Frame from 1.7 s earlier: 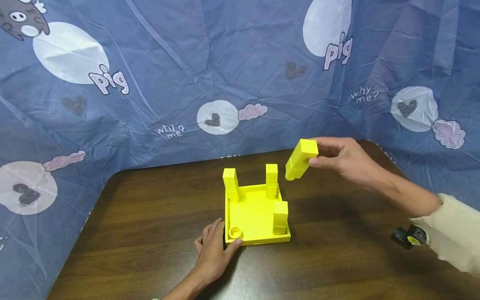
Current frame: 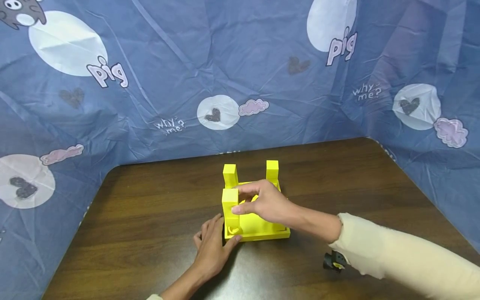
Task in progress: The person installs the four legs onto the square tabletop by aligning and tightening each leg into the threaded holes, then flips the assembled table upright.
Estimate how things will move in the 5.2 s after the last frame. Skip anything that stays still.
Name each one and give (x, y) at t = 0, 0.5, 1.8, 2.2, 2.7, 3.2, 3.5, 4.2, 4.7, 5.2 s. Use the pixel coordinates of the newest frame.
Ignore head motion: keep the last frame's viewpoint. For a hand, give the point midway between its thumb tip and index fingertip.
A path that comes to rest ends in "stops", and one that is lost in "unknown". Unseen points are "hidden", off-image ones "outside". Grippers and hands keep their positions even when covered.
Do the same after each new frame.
right hand: (229, 200) (225, 207) (226, 210) (227, 206) (225, 203) (225, 204) (223, 201) (223, 207) (221, 201) (223, 209)

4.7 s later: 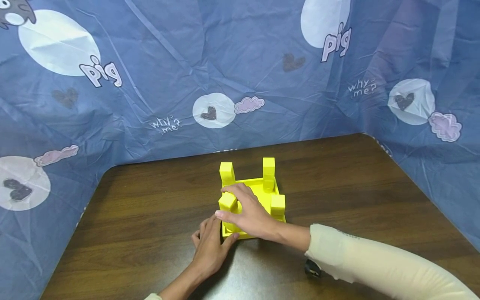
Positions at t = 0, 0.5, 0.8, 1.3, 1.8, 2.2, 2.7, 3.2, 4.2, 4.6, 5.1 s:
right hand: (218, 200) (219, 207) (218, 206) (220, 203) (221, 207) (218, 205) (219, 204) (222, 210) (222, 209) (218, 204) (223, 209)

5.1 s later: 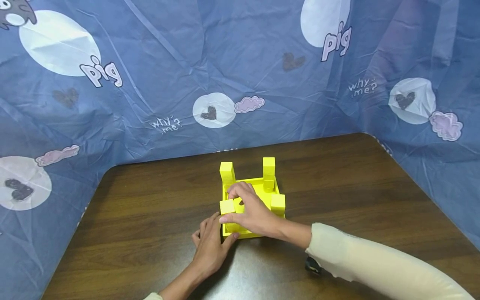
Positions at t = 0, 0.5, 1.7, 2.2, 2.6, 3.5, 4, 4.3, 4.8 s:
left hand: (231, 220) (231, 219) (231, 218) (231, 219) (230, 220) (213, 206) (214, 200) (220, 202) (222, 210)
right hand: (223, 208) (219, 203) (220, 205) (218, 200) (226, 193) (270, 177) (278, 188) (276, 196) (277, 200)

